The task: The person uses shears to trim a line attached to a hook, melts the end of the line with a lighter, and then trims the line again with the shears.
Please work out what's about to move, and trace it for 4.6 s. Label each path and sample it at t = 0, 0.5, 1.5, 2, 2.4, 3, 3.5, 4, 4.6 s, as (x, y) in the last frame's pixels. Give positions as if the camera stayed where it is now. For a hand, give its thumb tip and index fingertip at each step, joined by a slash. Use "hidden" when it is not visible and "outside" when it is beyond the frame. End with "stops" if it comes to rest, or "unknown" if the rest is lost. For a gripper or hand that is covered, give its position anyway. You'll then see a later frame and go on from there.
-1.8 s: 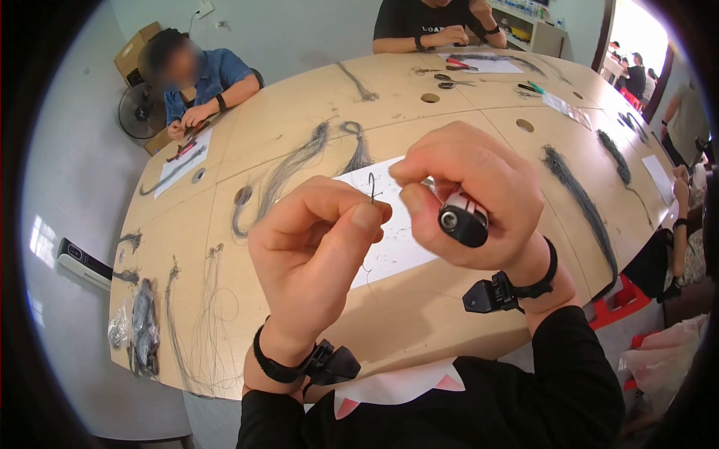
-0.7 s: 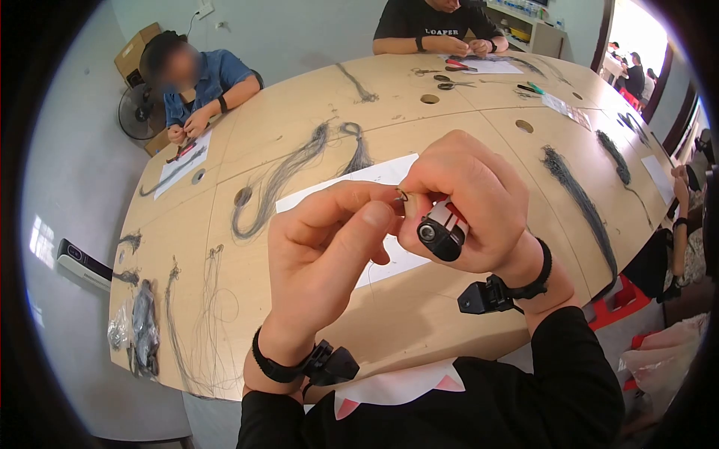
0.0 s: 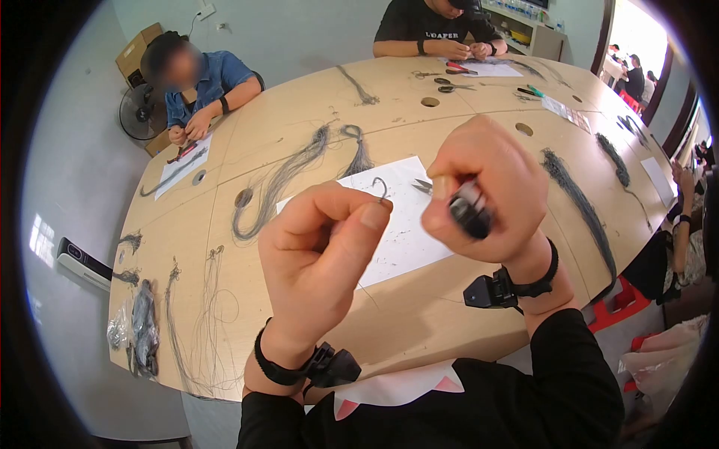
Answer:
clear lighter with black top: (471, 209) (440, 245) (420, 221) (403, 224) stops
pink thread shears: (426, 187) hidden hidden (417, 176) (398, 145) (393, 195) (379, 187) stops
fishing hook with line: (381, 189) (388, 194) (334, 169) (325, 170) (329, 169) (342, 186) (328, 179) (326, 174) (330, 173)
left hand: (373, 216)/(375, 213) (379, 217)/(379, 217) (326, 184)/(337, 181) (313, 196)/(323, 190) (326, 200)/(329, 189) (338, 221)/(345, 198) (336, 206)/(336, 190) (333, 200)/(336, 179) (333, 207)/(332, 186)
right hand: (440, 182)/(442, 171) (415, 201)/(403, 190) (423, 209)/(427, 203) (428, 180)/(428, 182) (396, 134)/(386, 147) (371, 222)/(385, 156) (371, 220)/(376, 164) (372, 222)/(374, 167) (374, 217)/(373, 165)

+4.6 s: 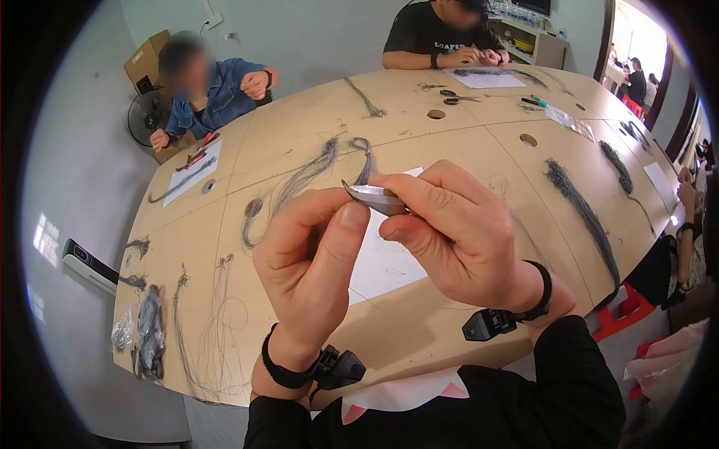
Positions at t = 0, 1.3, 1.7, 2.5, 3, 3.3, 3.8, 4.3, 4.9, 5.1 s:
pink thread shears: (391, 202) (447, 200) (457, 177) (445, 195) (461, 188) (462, 185) (469, 186) (455, 201) stops
fishing hook with line: (347, 187) (401, 208) (404, 201) (402, 204) (409, 208) (410, 206) (415, 205) (408, 203) stops
left hand: (351, 218)/(349, 199) (392, 222)/(390, 218) (395, 221)/(393, 208) (393, 218)/(394, 220) (400, 220)/(399, 220) (399, 223)/(395, 213) (407, 221)/(398, 210) (397, 221)/(389, 217) (401, 222)/(392, 208) (395, 219)/(389, 213)
right hand: (387, 228)/(388, 181) (416, 219)/(416, 193) (418, 197)/(418, 196) (416, 202)/(416, 202) (421, 208)/(427, 199) (423, 204)/(426, 197) (432, 195)/(433, 197) (424, 208)/(426, 201) (427, 199)/(429, 206) (424, 203)/(429, 206)

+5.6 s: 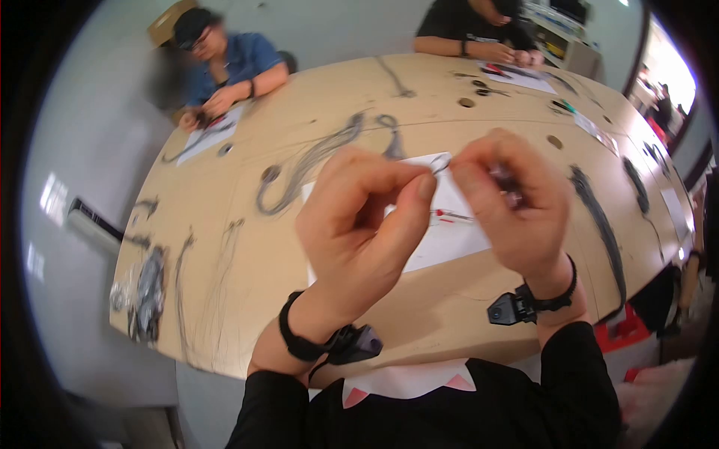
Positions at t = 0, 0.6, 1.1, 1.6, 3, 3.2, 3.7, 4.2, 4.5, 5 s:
pink thread shears: (506, 185) (344, 307) (472, 233) (511, 276) (454, 256) (490, 224) (555, 224) (557, 208) stops
fishing hook with line: (440, 165) hidden hidden hidden (239, 223) (236, 224) hidden hidden hidden hidden
left hand: (420, 184)/(418, 178) (110, 150)/(126, 137) unknown
right hand: (464, 187)/(470, 168) (399, 218)/(383, 174) (426, 177)/(415, 178) (432, 248)/(397, 244) (473, 259)/(476, 249) (498, 225)/(497, 219) (544, 235)/(549, 225) (551, 213)/(560, 212) (527, 161)/(528, 157) (520, 140)/(523, 140)

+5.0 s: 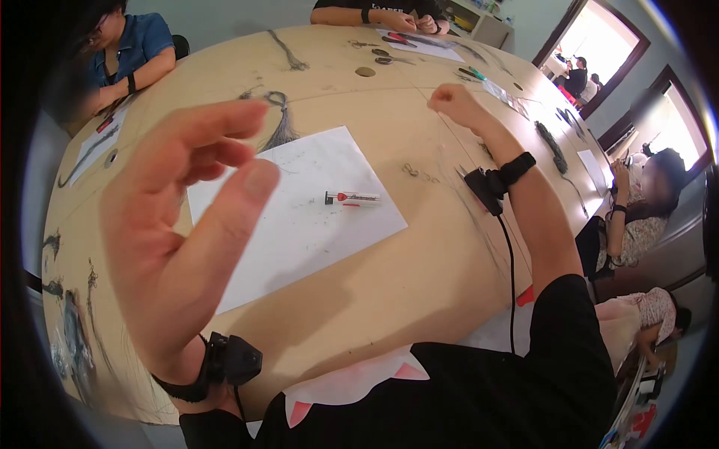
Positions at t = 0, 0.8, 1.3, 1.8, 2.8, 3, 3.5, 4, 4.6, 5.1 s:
fishing hook with line: hidden (271, 157) (329, 181) (339, 156) (345, 148) (350, 152) (351, 164) (337, 146) (368, 162) (385, 138)
left hand: (242, 171)/(245, 107) (246, 114)/(274, 107) (355, 182)/(366, 177) (342, 178)/(348, 178) (339, 173)/(337, 170) (338, 177)/(336, 174) (337, 175)/(347, 172) (323, 171)/(326, 164) (346, 193)/(347, 187) (349, 197)/(353, 191)
right hand: (429, 108)/(433, 108) (297, 161)/(294, 152) (361, 168)/(345, 141) (369, 151)/(368, 146) (374, 154)/(376, 148) (368, 165)/(384, 155) (371, 164)/(383, 161) (372, 165)/(370, 143) (388, 156)/(402, 154) (396, 149)/(411, 138)

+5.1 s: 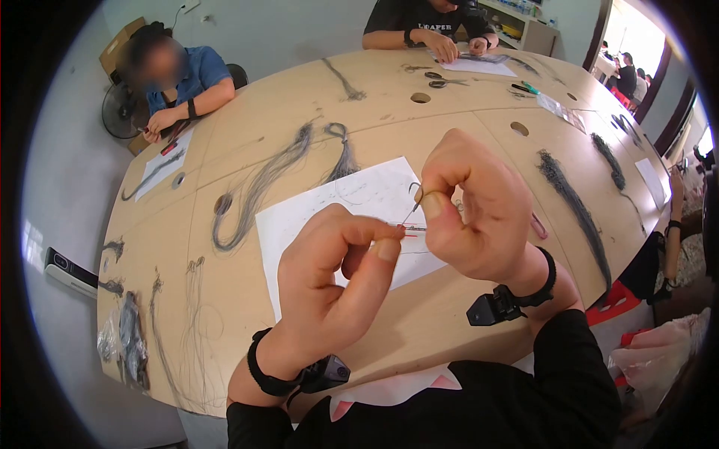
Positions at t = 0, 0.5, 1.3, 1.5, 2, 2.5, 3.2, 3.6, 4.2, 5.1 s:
fishing hook with line: (416, 195) (411, 230) (341, 240) (355, 239) (397, 251) (408, 251) (410, 244) (419, 240) (393, 233) (379, 216)
left hand: (386, 246)/(389, 242) (398, 288)/(396, 282) (251, 254)/(278, 261) (276, 258)/(301, 263) (341, 278)/(358, 278) (345, 281)/(364, 285) (365, 287)/(368, 292) (277, 191)/(291, 194) (382, 247)/(383, 250) (378, 233)/(371, 235)
right hand: (426, 204)/(436, 196) (421, 219)/(426, 220) (407, 247)/(402, 226) (395, 247)/(389, 220) (416, 239)/(422, 239) (418, 237)/(427, 234) (422, 229)/(428, 223) (426, 236)/(440, 223) (411, 237)/(434, 234) (416, 214)/(400, 210)

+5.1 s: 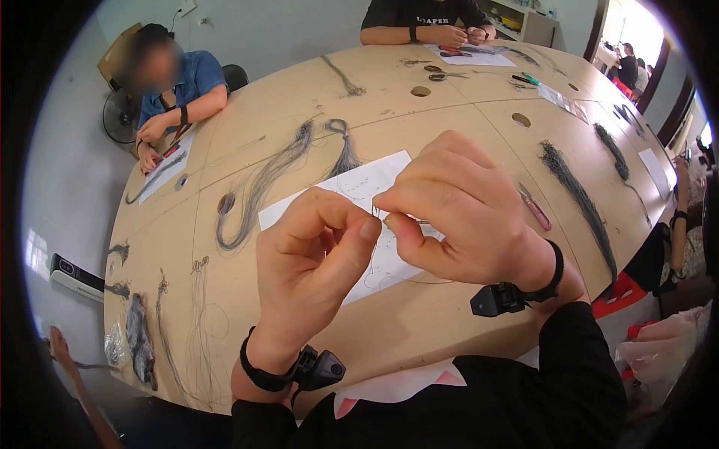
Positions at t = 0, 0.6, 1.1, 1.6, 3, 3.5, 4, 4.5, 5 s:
clear lighter with black top: (418, 221) (418, 221) (418, 221) (418, 221) (418, 221) (400, 227) (394, 219) stops
pink thread shears: (535, 208) (535, 208) (535, 208) (535, 208) (535, 208) (535, 208) (529, 211) (347, 125) (302, 167)
fishing hook with line: (374, 209) (376, 212) (373, 209) (376, 207) (281, 170) (300, 183) (318, 192) (313, 181) (308, 171)
left hand: (374, 226)/(367, 228) (375, 230)/(368, 231) (373, 222)/(366, 224) (374, 225)/(368, 227) (276, 192)/(283, 187) (299, 203)/(302, 207) (302, 202)/(308, 204) (295, 205)/(298, 202) (299, 196)/(315, 186)
right hand: (412, 206)/(394, 201) (414, 212)/(393, 203) (412, 208)/(394, 203) (419, 207)/(400, 200) (413, 182)/(410, 173) (407, 233)/(411, 218) (525, 205)/(538, 193) (428, 109)/(422, 127) (352, 197)/(344, 149)

